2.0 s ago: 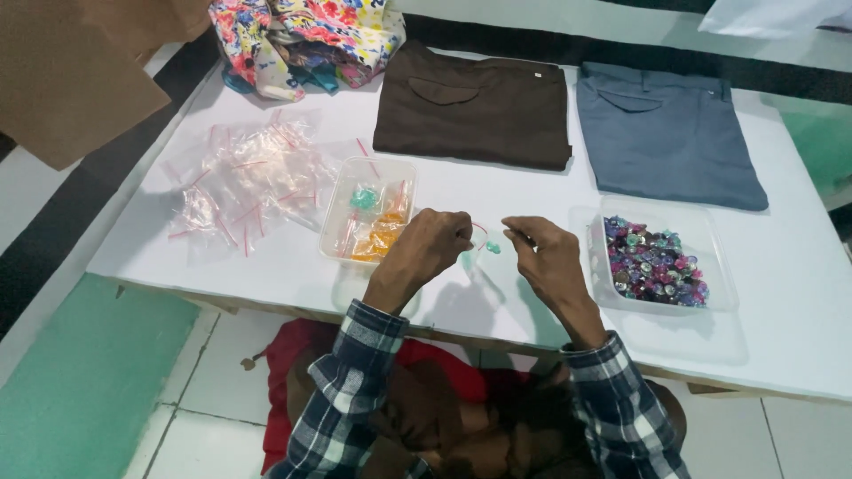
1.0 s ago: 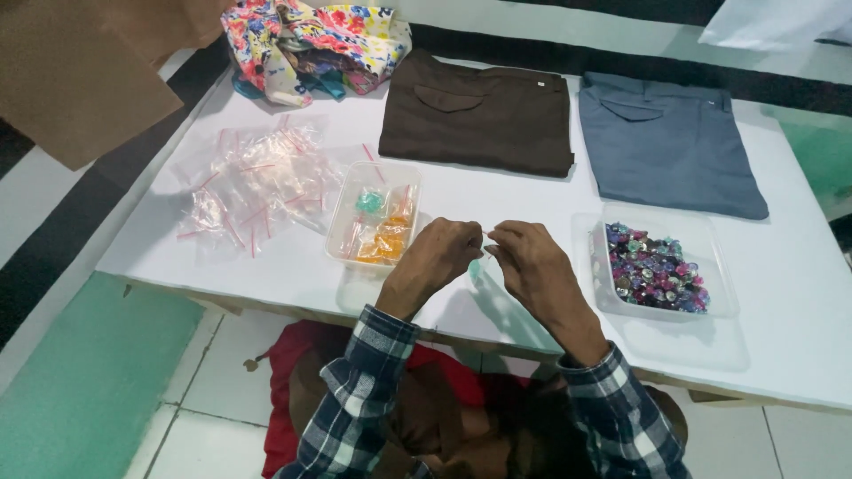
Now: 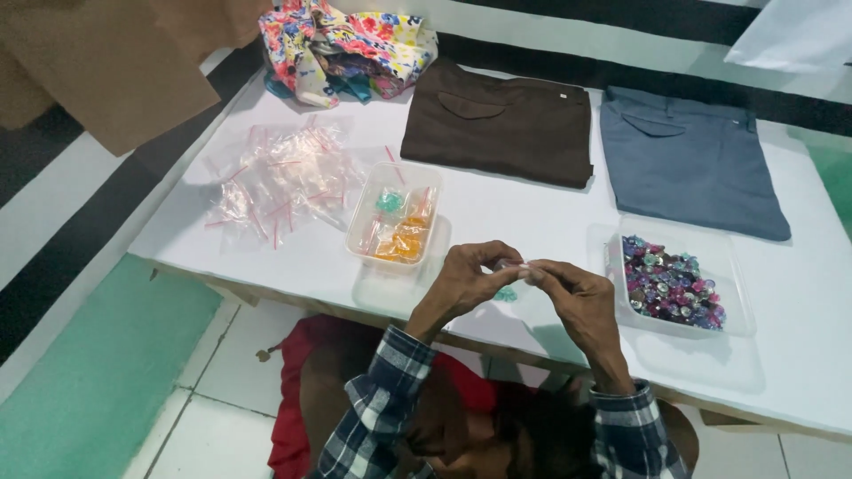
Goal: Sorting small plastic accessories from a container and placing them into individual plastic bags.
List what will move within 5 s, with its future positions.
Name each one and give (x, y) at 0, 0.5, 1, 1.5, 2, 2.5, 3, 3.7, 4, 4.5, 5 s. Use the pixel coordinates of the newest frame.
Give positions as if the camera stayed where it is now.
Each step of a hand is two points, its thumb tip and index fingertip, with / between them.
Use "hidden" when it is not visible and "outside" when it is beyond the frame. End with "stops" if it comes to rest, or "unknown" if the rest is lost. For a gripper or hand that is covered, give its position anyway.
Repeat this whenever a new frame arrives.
small zip bag of teal buttons: (506, 285) (512, 280) (482, 248) (400, 221) (400, 234) (399, 233) (397, 235) (386, 232) stops
left hand: (526, 272)/(525, 263) (525, 264)/(523, 251) (470, 242)/(465, 223) (394, 210)/(392, 186) (387, 231)/(391, 224) (385, 235)/(383, 234) (383, 228)/(391, 225) (652, 287)/(662, 283) (650, 269)/(657, 259) (639, 273)/(650, 267) (651, 261)/(658, 260)
right hand: (529, 271)/(526, 261) (531, 260)/(527, 255) (520, 245)/(531, 230) (430, 226)/(419, 221) (402, 244)/(414, 241) (399, 247)/(417, 245) (400, 244)/(407, 226) (697, 263)/(683, 252) (695, 258)/(674, 246) (673, 280)/(666, 270) (693, 262)/(681, 252)

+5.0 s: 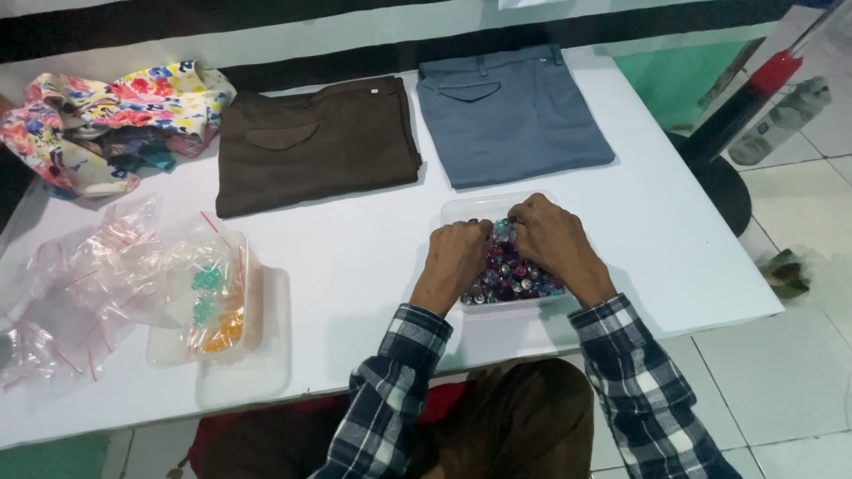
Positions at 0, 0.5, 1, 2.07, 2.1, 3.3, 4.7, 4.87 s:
left hand: (480, 241)/(488, 236) (480, 259)/(492, 235) (463, 220)/(476, 205) (475, 239)/(484, 239) (475, 241)/(485, 237) (459, 223)/(451, 211) (424, 263)/(428, 254) (446, 255)/(456, 237)
right hand: (521, 225)/(511, 217) (508, 229)/(509, 228) (520, 234)/(511, 221) (516, 223)/(510, 214) (515, 225)/(510, 217) (465, 213)/(461, 202) (470, 254)/(465, 245) (466, 257)/(462, 247)

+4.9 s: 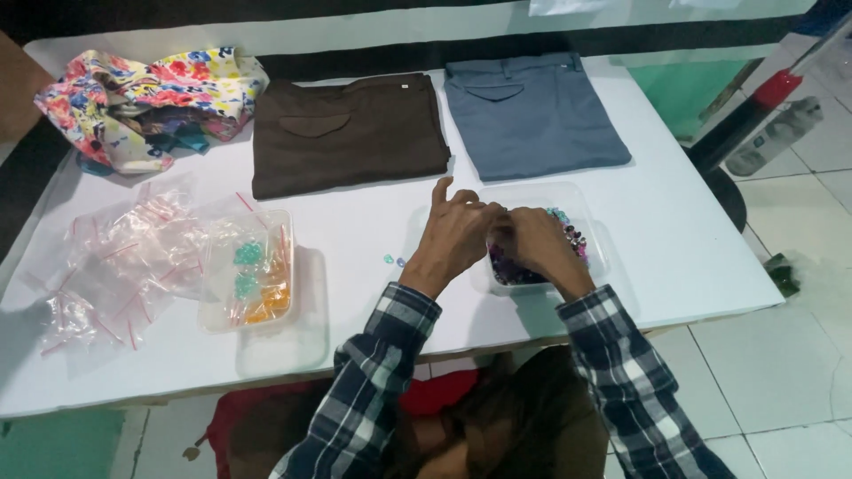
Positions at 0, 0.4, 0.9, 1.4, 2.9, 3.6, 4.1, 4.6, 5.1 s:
small bunch of teal buttons: (389, 259) (389, 259) (389, 259) (389, 259) (389, 259) (389, 259) (389, 259) (414, 259) (393, 266)
left hand: (484, 236)/(495, 219) (494, 226)/(498, 229) (509, 218)/(508, 225) (518, 209)/(525, 203) (538, 220)/(546, 216) (540, 216)/(550, 212) (548, 224)/(552, 211) (410, 268)/(408, 253) (385, 278)/(383, 267)
right hand: (502, 239)/(497, 231) (524, 232)/(518, 226) (551, 213)/(545, 205) (557, 213)/(546, 205) (570, 218)/(565, 207) (572, 218)/(564, 203) (565, 217)/(559, 203) (419, 263)/(418, 256) (400, 277)/(398, 266)

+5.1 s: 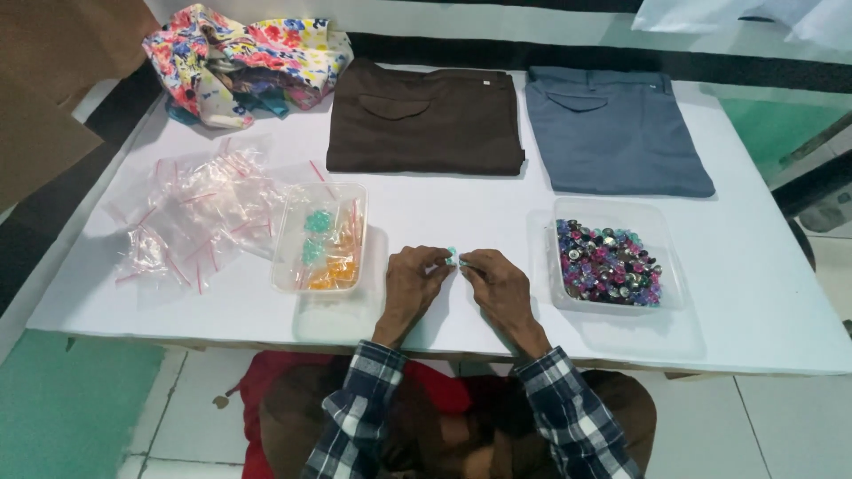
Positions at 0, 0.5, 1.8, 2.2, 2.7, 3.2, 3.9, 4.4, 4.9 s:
left hand: (449, 267)/(449, 256) (451, 268)/(446, 251) (572, 249)/(581, 238) (579, 243)/(584, 246) (575, 245)/(590, 243) (577, 236)/(591, 236) (577, 247)/(595, 225) (575, 250)/(585, 248) (579, 252)/(591, 240)
right hand: (464, 268)/(463, 257) (464, 257)/(465, 247) (619, 225)/(620, 219) (638, 243)/(629, 232) (619, 245)/(603, 236) (641, 240)/(622, 228) (608, 246)/(595, 240) (654, 245)/(631, 236) (610, 239)/(602, 238)

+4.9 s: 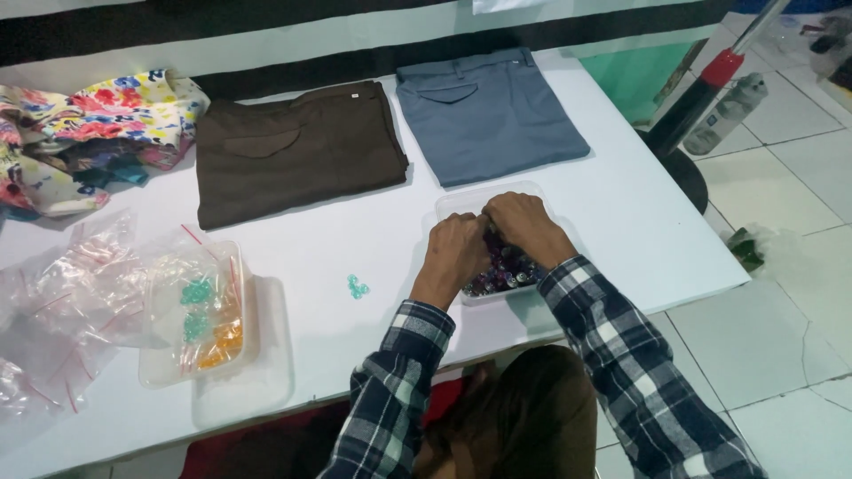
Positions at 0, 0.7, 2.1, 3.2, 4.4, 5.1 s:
left hand: (474, 245)/(483, 230) (478, 224)/(491, 212) (484, 226)/(490, 212) (478, 220)/(483, 209) stops
right hand: (504, 222)/(498, 222) (498, 219)/(485, 219) (495, 219)/(479, 215) (510, 215)/(500, 212) (490, 213)/(483, 211) (495, 192)/(485, 203)

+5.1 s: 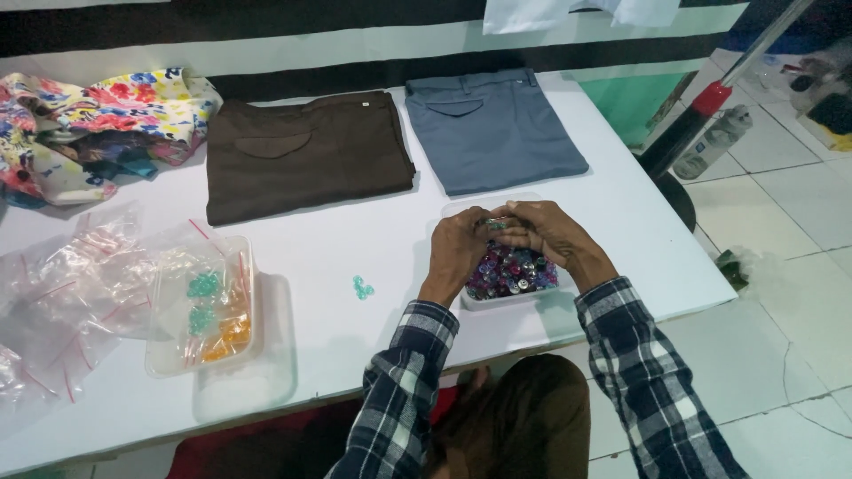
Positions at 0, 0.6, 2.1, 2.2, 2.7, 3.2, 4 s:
left hand: (483, 228)/(491, 218) (457, 230)/(465, 222) (357, 301)/(351, 271) (358, 298)/(349, 269) (357, 302)/(344, 269) (458, 268)/(465, 258) (471, 247)/(483, 246)
right hand: (502, 201)/(491, 211) (476, 233)/(462, 219) (365, 300)/(362, 272) (364, 297)/(362, 267) (370, 299)/(370, 268) (483, 239)/(479, 235) (502, 227)/(499, 222)

